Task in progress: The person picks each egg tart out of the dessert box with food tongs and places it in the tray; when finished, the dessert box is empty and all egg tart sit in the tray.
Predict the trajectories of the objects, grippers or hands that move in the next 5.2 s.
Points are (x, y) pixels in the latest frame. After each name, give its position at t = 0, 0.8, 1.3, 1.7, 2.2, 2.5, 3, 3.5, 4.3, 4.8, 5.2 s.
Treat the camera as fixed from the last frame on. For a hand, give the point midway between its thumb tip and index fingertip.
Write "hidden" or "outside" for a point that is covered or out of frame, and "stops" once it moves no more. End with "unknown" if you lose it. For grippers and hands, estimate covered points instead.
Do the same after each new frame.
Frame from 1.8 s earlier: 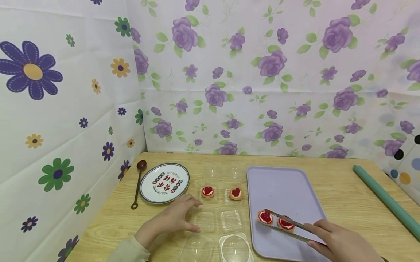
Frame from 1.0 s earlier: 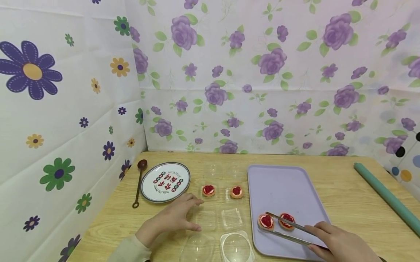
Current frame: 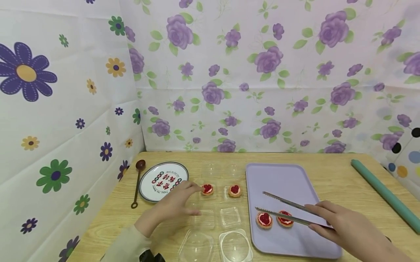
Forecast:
metal food tongs: (303, 215) (281, 197) (268, 192) (263, 191) (259, 191) (259, 191) (263, 191) (275, 190) (299, 196) (312, 205) (314, 210)
egg tart with red topping: (234, 191) (234, 191) (234, 191) (234, 191) (234, 190) (233, 191) (234, 190) (242, 186) (264, 187) (276, 194) (278, 199)
left hand: (201, 199) (219, 183) (222, 186) stops
right hand: (301, 215) (277, 197) (264, 191) (259, 192) (259, 193) (258, 194) (259, 192) (268, 190) (294, 196) (307, 206) (310, 212)

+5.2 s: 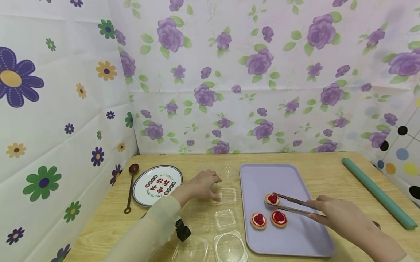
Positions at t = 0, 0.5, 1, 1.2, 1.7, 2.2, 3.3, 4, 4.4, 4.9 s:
metal food tongs: (306, 209) (309, 211) (313, 206) (310, 202) (287, 192) (265, 188) (230, 190) (225, 189) (227, 188) (234, 187)
left hand: (219, 189) (220, 188) (212, 182) (205, 178) (197, 181) (195, 185) (194, 188) stops
right hand: (303, 211) (305, 213) (307, 206) (304, 201) (283, 192) (260, 188) (226, 189) (221, 191) (225, 190) (229, 187)

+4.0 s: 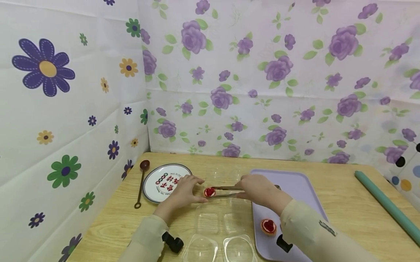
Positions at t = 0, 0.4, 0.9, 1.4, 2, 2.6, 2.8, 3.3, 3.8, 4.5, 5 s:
metal food tongs: (238, 192) (239, 192) (247, 191) (264, 191) (289, 200) (299, 216) (299, 217) (300, 219) (303, 218) (316, 214) (335, 208)
egg tart with red topping: (210, 192) (211, 191) (215, 186) (229, 181) (251, 187) (261, 203) (261, 205) (263, 209) stops
right hand: (234, 193) (237, 193) (242, 190) (260, 190) (283, 200) (293, 217) (293, 218) (294, 220) (295, 218) (313, 213) (334, 209)

